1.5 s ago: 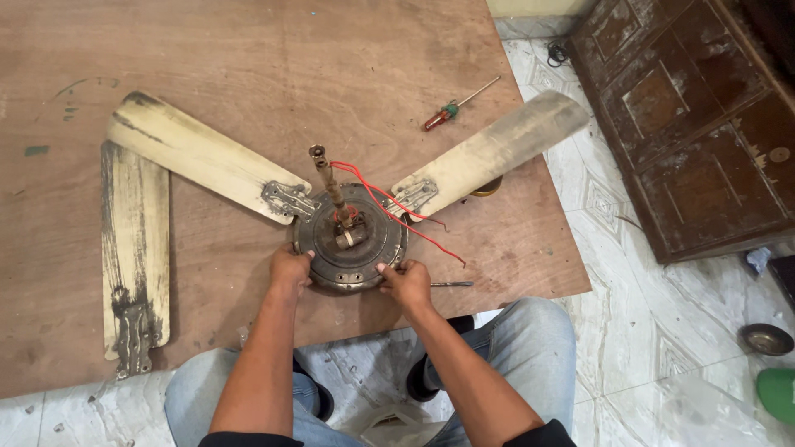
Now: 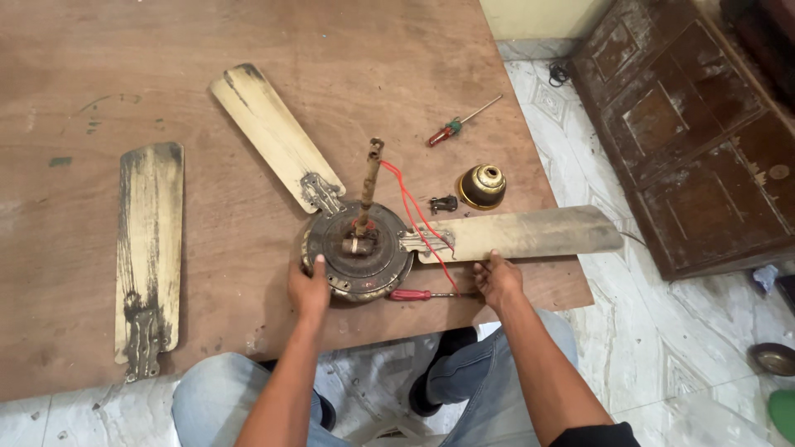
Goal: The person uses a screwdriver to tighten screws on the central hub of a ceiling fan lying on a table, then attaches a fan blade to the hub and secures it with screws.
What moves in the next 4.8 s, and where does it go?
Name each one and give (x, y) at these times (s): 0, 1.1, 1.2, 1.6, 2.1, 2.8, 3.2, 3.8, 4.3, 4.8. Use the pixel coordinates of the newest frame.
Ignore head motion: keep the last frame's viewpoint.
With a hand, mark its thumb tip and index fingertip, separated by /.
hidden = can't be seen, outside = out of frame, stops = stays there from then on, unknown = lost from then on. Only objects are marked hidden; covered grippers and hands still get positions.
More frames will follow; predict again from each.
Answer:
ceiling fan with two attached blades: (356, 250) (339, 252) (341, 248) (345, 225) (348, 229) (342, 239) stops
cream fan blade with metal bracket: (150, 256) (150, 256) (150, 256) (150, 256) (150, 256) (150, 256) (135, 262) (130, 224) (256, 270) (250, 288)
left hand: (319, 257)/(308, 261) (328, 273)/(314, 265) (328, 267)/(315, 259) (329, 244)/(319, 238) (341, 255)/(339, 255) (192, 321)/(129, 323) (173, 344)/(109, 357) (173, 283)/(183, 308) (312, 303)/(329, 284) (293, 301)/(299, 290)
right hand: (494, 247)/(485, 254) (485, 279)/(476, 283) (485, 279)/(476, 281) (490, 277)/(478, 280) (490, 276)/(476, 281) (457, 293)/(456, 294) (447, 304)/(446, 303) (442, 300)/(441, 302) (400, 304)/(391, 312) (370, 300)/(365, 304)

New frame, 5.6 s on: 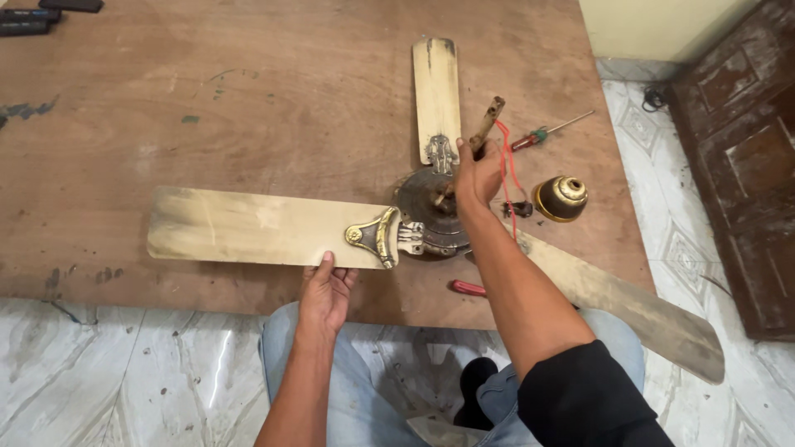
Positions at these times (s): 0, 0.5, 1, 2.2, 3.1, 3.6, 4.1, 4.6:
cream fan blade with metal bracket: (281, 231) (284, 228) (284, 225) (299, 230) (294, 227) (274, 235) (257, 219) (275, 228)
left hand: (329, 253)/(326, 243) (336, 252)/(333, 243) (343, 248)/(338, 238) (356, 246)/(352, 237) (347, 241)/(348, 232) (307, 238)/(330, 221) (354, 240)/(347, 226) (351, 247)/(341, 234)
right hand: (460, 141)/(471, 147) (447, 149)/(452, 153) (452, 185)/(462, 173) (443, 235)/(435, 241) (434, 242)/(430, 236) (428, 245)/(426, 239) (433, 235)/(428, 244) (423, 250)/(419, 259)

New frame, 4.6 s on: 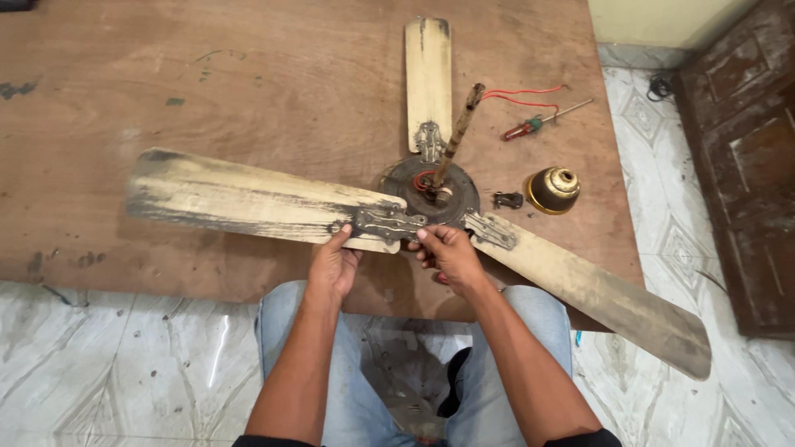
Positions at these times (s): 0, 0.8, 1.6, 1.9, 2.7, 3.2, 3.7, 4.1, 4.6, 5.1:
cream fan blade with metal bracket: (273, 204) (277, 203) (265, 209) (262, 211) (275, 207) (311, 220) (274, 201) (277, 204) (283, 210) (292, 224)
left hand: (349, 227)/(340, 214) (349, 226)/(338, 214) (345, 225)/(335, 215) (343, 225)/(333, 215) (348, 222)/(358, 214) (325, 223)/(338, 218) (346, 224)/(342, 211) (348, 225)/(345, 212) (350, 226)/(349, 214) (303, 227)/(333, 214)
right hand: (420, 232)/(416, 241) (421, 233)/(416, 232) (417, 244)/(416, 245) (413, 283)/(416, 272) (414, 240)/(409, 234) (409, 260)/(407, 244) (400, 251)/(392, 247) (404, 242)/(397, 247) (407, 240)/(401, 245) (402, 257)/(395, 242)

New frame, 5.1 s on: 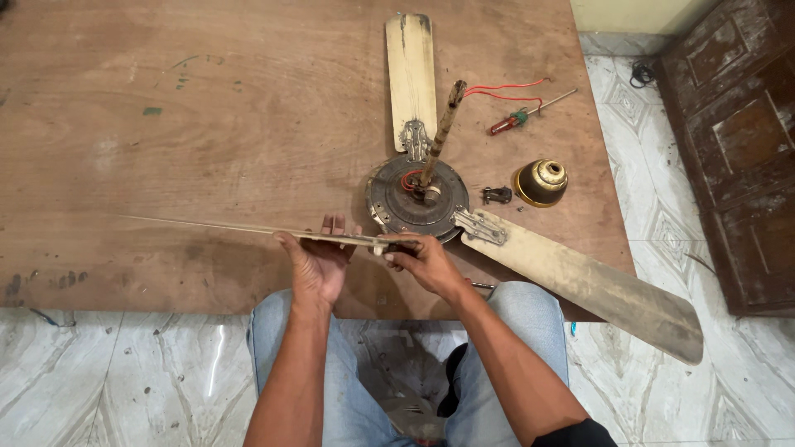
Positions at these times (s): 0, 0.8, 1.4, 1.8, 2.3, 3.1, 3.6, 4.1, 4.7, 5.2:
cream fan blade with metal bracket: (273, 231) (245, 223) (243, 237) (226, 261) (224, 265) (223, 276) stops
left hand: (284, 234)/(316, 218) (323, 234)/(314, 215) (295, 234)/(290, 227) (273, 240)/(282, 232) (292, 248)/(294, 241) (289, 252)/(296, 247) stops
right hand: (389, 257)/(382, 242) (389, 249)/(381, 249) (422, 248)/(420, 242) (529, 215)/(532, 204) (524, 216)/(527, 208) (438, 218)/(438, 211) (407, 221)/(405, 213) (393, 222)/(390, 213) (393, 230)/(394, 224) (393, 233)/(395, 227)

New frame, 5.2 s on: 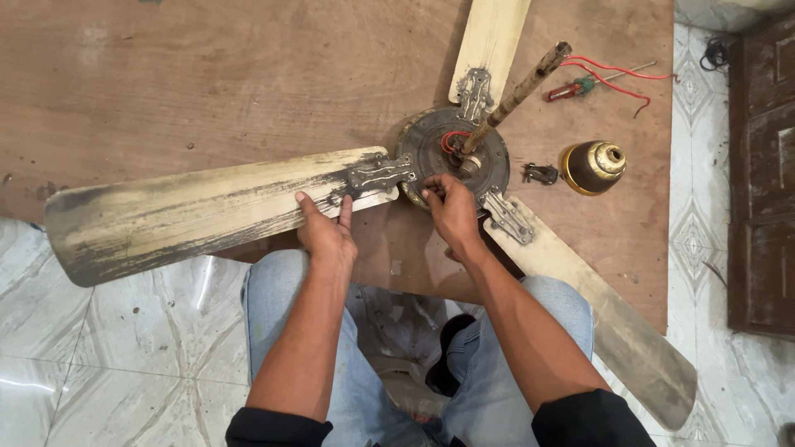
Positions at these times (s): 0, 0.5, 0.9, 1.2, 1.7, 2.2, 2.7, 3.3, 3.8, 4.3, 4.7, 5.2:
red-handled screwdriver: (452, 255) (452, 255) (452, 255) (452, 255) (452, 255) (452, 255) (452, 255) (452, 255) (452, 255) (455, 259) (467, 239) (510, 133)
left hand: (298, 193)/(309, 189) (298, 188)/(309, 188) (306, 185)/(309, 184) (310, 184)/(311, 184) (312, 184)/(313, 185) (312, 184)/(314, 185) (314, 184)/(314, 186) (312, 185)/(313, 187) (312, 185)/(314, 186) (321, 192)/(316, 190) (329, 192)/(321, 190) (327, 195)/(320, 192)
right hand: (425, 191)/(427, 184) (425, 194)/(427, 186) (424, 191)/(425, 181) (424, 173)/(426, 161) (417, 176)/(414, 166) (418, 177)/(412, 167) (415, 177)/(414, 168) (414, 178)/(415, 169) (414, 182)/(420, 171) (454, 257)/(465, 254) (459, 251)/(466, 238) (520, 137)/(546, 107)

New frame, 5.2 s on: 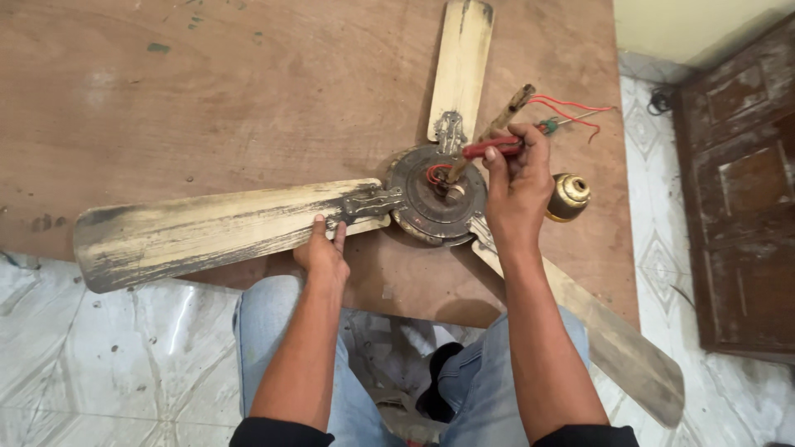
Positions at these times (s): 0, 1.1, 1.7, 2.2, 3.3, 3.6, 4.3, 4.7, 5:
red-handled screwdriver: (482, 150) (438, 181) (430, 162) stops
right hand: (490, 152)/(509, 127) (449, 183)/(457, 158) (427, 162)/(434, 130) (428, 166)/(439, 122) (431, 168)/(434, 125) (432, 167)/(435, 128) stops

